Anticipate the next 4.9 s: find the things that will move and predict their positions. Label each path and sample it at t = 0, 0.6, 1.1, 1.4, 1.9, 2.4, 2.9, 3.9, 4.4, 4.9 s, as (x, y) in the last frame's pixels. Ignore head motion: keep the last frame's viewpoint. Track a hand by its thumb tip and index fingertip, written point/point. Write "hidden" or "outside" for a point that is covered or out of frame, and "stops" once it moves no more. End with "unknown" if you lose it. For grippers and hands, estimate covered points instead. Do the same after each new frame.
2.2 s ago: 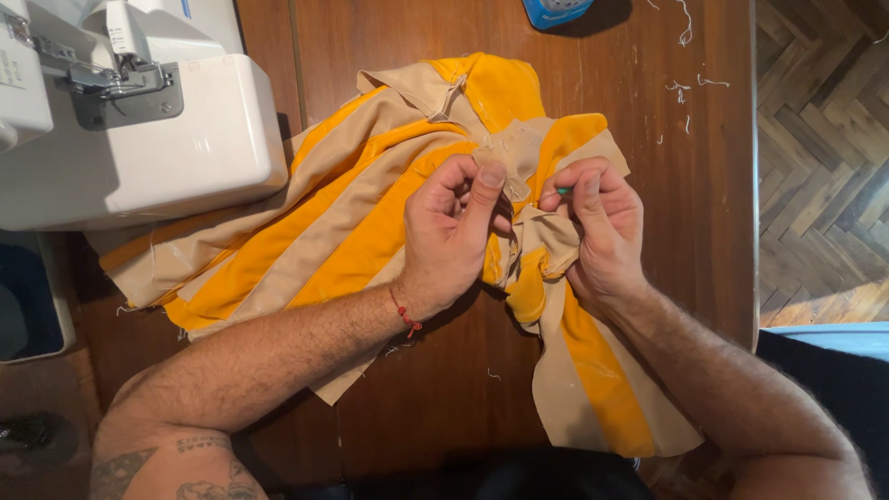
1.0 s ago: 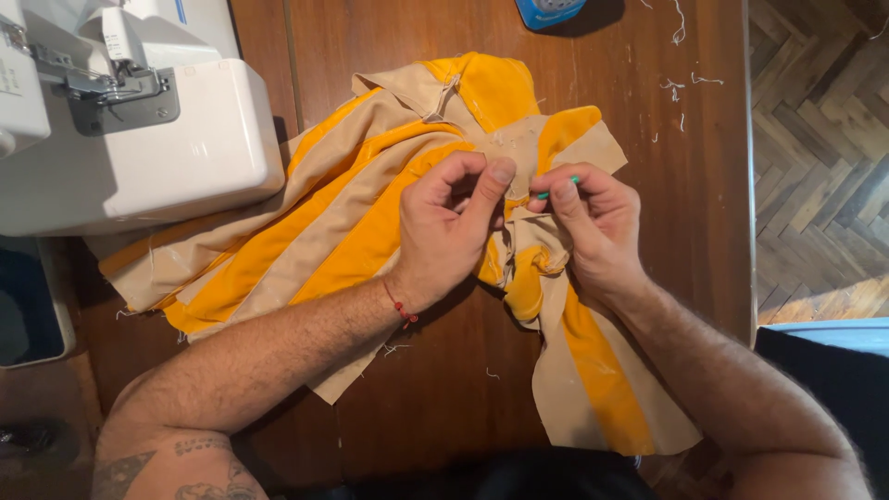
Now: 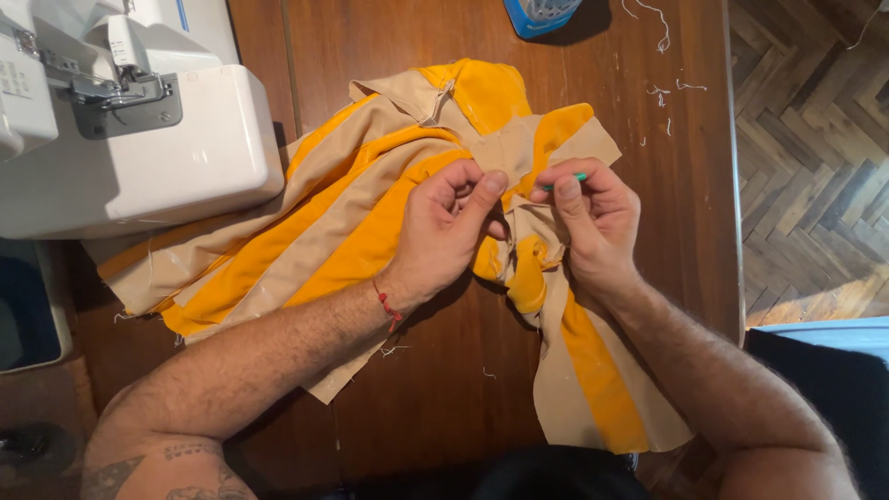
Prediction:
yellow and beige striped garment: (393, 218) (393, 219) (395, 219) (397, 218) (395, 219) (388, 224) (428, 258) (437, 202) (441, 215) (444, 196)
green-handled seam ripper: (554, 185) (552, 187) (553, 187) (550, 191) (537, 211) (607, 182) (666, 183) (598, 258) (584, 256) (588, 235)
left hand: (500, 178)/(501, 200) (502, 183)/(501, 203) (507, 186)/(505, 206) (510, 189)/(508, 207) (508, 182)/(504, 198) (519, 194)/(493, 208) (587, 250)/(566, 242) (524, 287)/(526, 281) (518, 285)/(526, 276) (523, 261)/(525, 256)
right hand: (566, 174)/(542, 176) (560, 175)/(541, 183) (564, 171)/(545, 182) (557, 175)/(538, 190) (535, 205)/(522, 202) (614, 178)/(591, 173) (717, 179)/(655, 165) (590, 256)/(558, 267) (580, 256)/(551, 270) (581, 232)/(554, 249)

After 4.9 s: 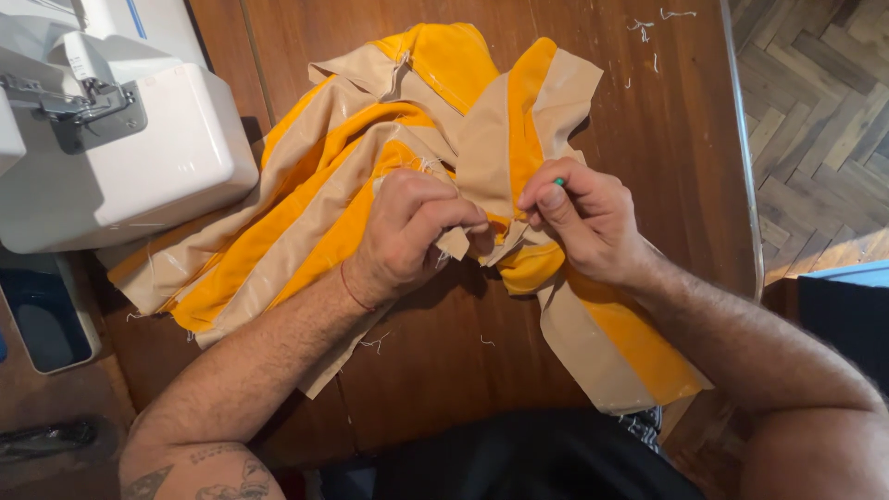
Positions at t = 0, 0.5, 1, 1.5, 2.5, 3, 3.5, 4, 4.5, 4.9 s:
yellow and beige striped garment: (396, 164) (392, 160) (383, 180) (377, 184) (375, 184) (364, 185) (354, 155) (360, 117) stops
green-handled seam ripper: (554, 186) (538, 201) (568, 172) (554, 171) (544, 180) (537, 142) (513, 42) (504, 62) (498, 65) (490, 74)
left hand: (479, 220)/(484, 216) (476, 212)/(480, 208) (513, 228)/(477, 231) (488, 214)/(500, 200) (483, 204)/(486, 203) (500, 199)/(489, 192) (480, 122)/(458, 126) (452, 111)/(454, 106) (454, 105)/(457, 101) (456, 104)/(459, 100)
right hand: (544, 184)/(522, 206) (523, 195)/(509, 217) (556, 170)/(530, 177) (542, 165)/(522, 190) (521, 185)/(513, 188) (510, 147)/(497, 133) (513, 33)/(484, 44) (491, 59)/(479, 91) (482, 68)/(478, 98) (471, 79)/(476, 105)

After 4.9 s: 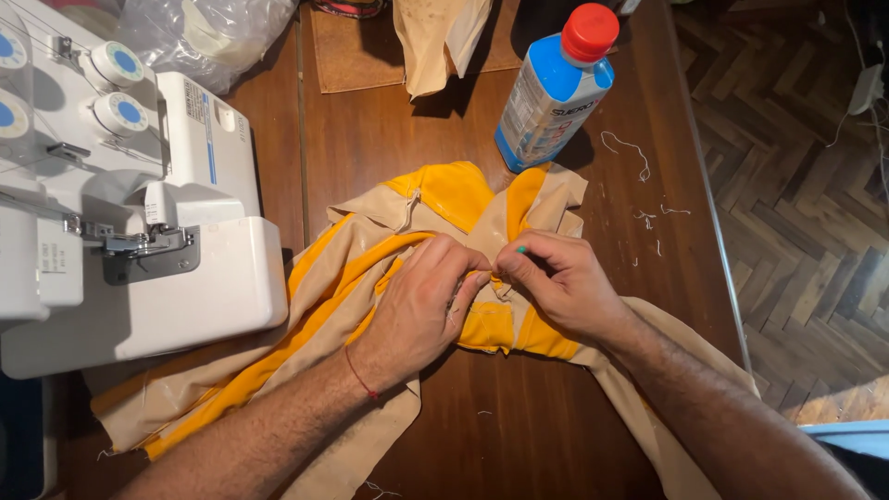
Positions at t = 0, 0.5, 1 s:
green-handled seam ripper: (518, 253) (532, 238) (520, 246)
right hand: (501, 255)/(502, 276) (518, 236)/(509, 261) (504, 249)/(502, 277)

